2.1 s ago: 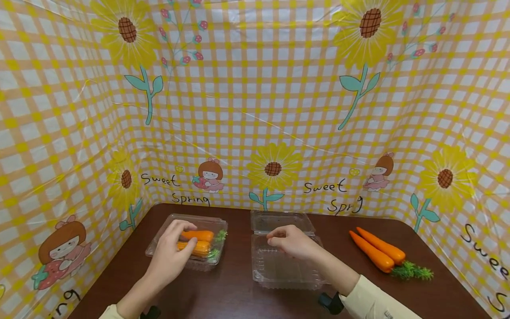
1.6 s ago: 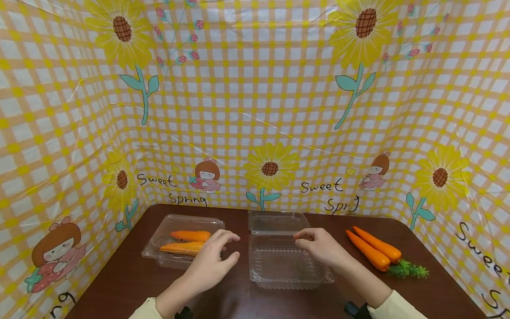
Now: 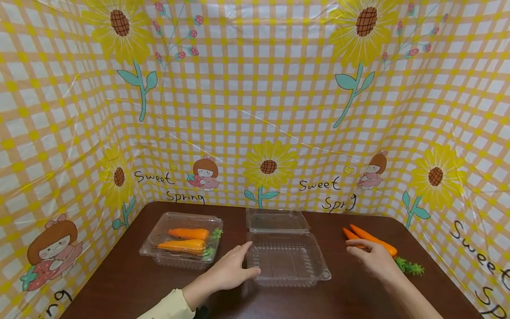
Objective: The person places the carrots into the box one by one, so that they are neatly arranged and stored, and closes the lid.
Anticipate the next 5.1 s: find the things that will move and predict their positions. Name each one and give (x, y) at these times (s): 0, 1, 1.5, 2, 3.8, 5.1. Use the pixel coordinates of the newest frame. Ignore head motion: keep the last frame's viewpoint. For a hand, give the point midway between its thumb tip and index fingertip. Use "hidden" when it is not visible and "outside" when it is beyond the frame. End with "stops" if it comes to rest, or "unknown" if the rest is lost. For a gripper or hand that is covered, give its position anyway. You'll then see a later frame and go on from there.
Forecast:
orange carrot with green top: (361, 243) (361, 243) (367, 251) (368, 250) (361, 247) (307, 232)
right hand: (357, 243) (384, 240) (378, 244) (391, 254) (383, 251) (330, 234)

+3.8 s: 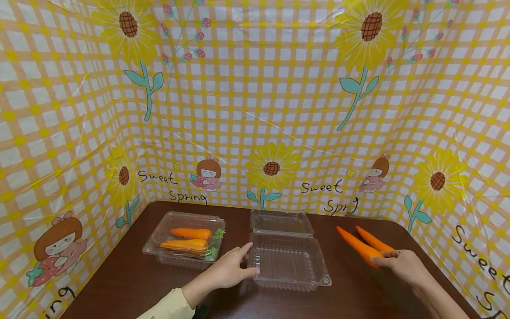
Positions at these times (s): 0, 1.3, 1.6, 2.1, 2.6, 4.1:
orange carrot with green top: (363, 249) (310, 234) (298, 241) (286, 249) (284, 252) (285, 254)
right hand: (385, 254) (333, 237) (320, 239) (308, 247) (309, 251) (356, 234)

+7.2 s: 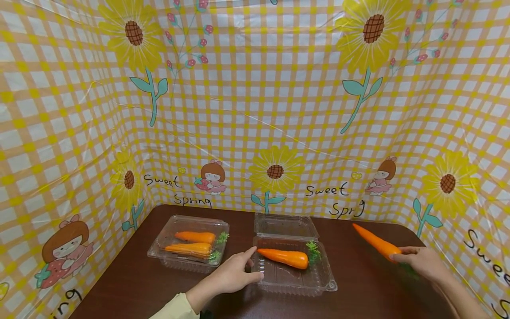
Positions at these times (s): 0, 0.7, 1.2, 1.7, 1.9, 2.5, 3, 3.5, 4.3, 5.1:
orange carrot with green top: hidden (358, 239) (336, 242) (312, 249) (302, 255) (289, 269) (289, 274) stops
left hand: (274, 258) (274, 258) (274, 257) (274, 257) (274, 257) (274, 257) (275, 257) (275, 255) (273, 229) (275, 228)

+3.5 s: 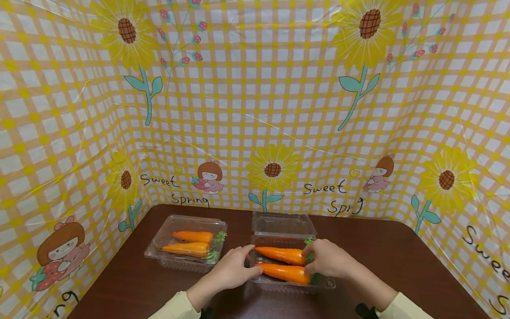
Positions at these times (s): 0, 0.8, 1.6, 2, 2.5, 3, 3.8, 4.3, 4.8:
left hand: (273, 254) (270, 228) (273, 226) (272, 217) (268, 212) (267, 227) (265, 250) (267, 257) (267, 275)
right hand: (314, 263) (328, 233) (326, 231) (330, 223) (334, 223) (337, 235) (339, 257) (339, 264) (345, 283)

